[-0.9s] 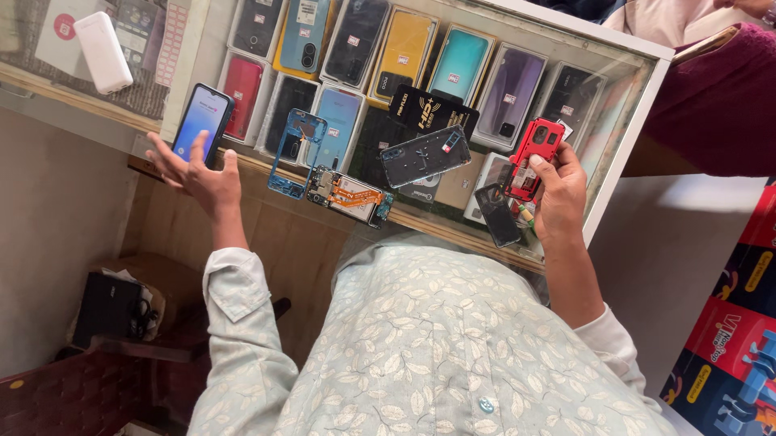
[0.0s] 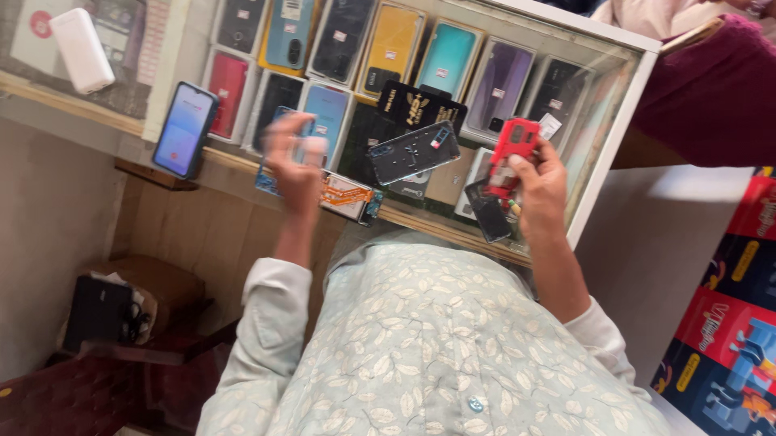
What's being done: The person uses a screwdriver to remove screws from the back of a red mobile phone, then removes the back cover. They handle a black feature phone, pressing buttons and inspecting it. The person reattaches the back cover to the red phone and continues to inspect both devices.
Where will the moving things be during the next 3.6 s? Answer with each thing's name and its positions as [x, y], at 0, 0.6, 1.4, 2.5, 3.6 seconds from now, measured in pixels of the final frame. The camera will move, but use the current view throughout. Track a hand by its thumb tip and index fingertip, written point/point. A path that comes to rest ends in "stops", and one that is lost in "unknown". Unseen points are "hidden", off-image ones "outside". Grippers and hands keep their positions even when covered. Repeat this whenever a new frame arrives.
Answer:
red feature phone: [513, 155] [442, 161] [470, 155] [480, 126] [476, 121]
small phone battery: [549, 126] [539, 134] [539, 154] [533, 147] [482, 136]
left hand: [315, 145]/[312, 122] [438, 145]/[456, 144] [446, 123]/[489, 136] [465, 97]/[506, 108] [468, 105]/[491, 116]
right hand: [513, 156]/[518, 135] [519, 155]/[533, 131] [550, 154]/[547, 142] [558, 134]/[551, 126] [468, 154]/[477, 124]

